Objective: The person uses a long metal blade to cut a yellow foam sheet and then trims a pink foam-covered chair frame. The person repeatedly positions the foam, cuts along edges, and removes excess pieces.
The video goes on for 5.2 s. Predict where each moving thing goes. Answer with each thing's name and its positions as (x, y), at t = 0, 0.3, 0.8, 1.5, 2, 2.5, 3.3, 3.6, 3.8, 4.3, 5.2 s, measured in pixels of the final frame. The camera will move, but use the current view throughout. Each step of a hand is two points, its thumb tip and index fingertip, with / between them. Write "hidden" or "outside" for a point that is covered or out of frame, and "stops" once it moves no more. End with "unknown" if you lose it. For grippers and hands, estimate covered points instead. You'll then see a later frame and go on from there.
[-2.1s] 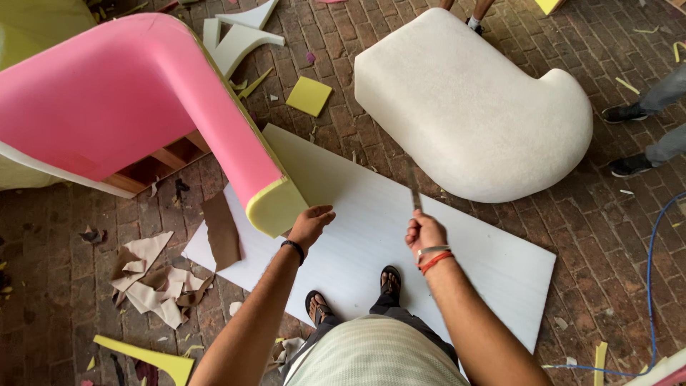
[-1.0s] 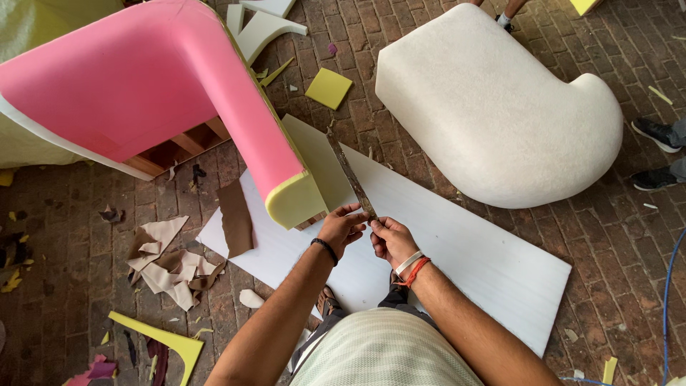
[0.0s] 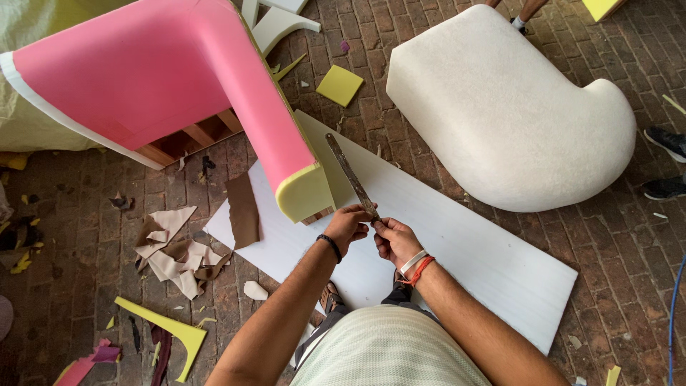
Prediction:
long metal blade: (352, 178) (347, 179) (341, 182) (323, 185) (293, 155) (321, 157) (331, 167) (323, 169) (322, 163) (325, 174) (285, 196)
left hand: (370, 215)/(376, 207) (365, 216)/(371, 208) (360, 217)/(366, 210) (336, 218)/(340, 210) (294, 172)/(305, 173) (325, 189)/(335, 192) (333, 196)/(342, 197) (322, 190)/(334, 196) (324, 192)/(335, 197) (327, 198)/(336, 202) (293, 233)/(302, 226)
right hand: (376, 223)/(374, 226) (371, 225)/(369, 228) (366, 227)/(367, 232) (353, 231)/(351, 241) (401, 164)/(407, 151) (374, 169)/(390, 153) (338, 196)/(370, 155) (347, 208)/(376, 174) (355, 208)/(379, 190) (345, 224)/(364, 191) (330, 235)/(340, 217)

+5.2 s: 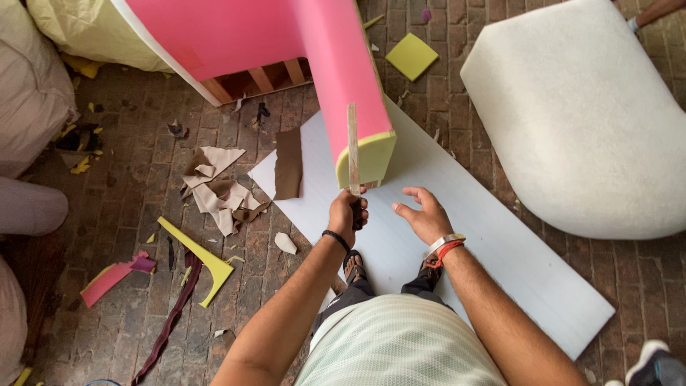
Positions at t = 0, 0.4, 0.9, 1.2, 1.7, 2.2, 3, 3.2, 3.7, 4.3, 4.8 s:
long metal blade: (354, 158) (355, 147) (278, 123) (244, 102) (186, 98) (144, 41) outside outside outside (209, 66) (217, 84)
pink foam-covered chair frame: (289, 38) (289, 38) (289, 38) (289, 38) (289, 38) (289, 38) (289, 38) (289, 38) (289, 38) (299, 50) (317, 53)
left hand: (354, 196)/(364, 191) (355, 190)/(362, 186) (284, 149)/(305, 156) (249, 126)/(273, 132) (195, 120)/(218, 122) (145, 60)/(163, 67) (185, 20)/(194, 35) (152, 8)/(165, 24) outside/(152, 5) outside/(156, 20) outside
right hand: (394, 207)/(405, 192) (363, 183)/(363, 183) (393, 119)/(355, 117) (389, 72)/(343, 69) (303, 89)/(299, 95) (229, 58)/(228, 63) (188, 5)/(184, 15) outside/(180, 4) (165, 17)/(168, 23) (177, 79)/(183, 84) (182, 86)/(210, 94)

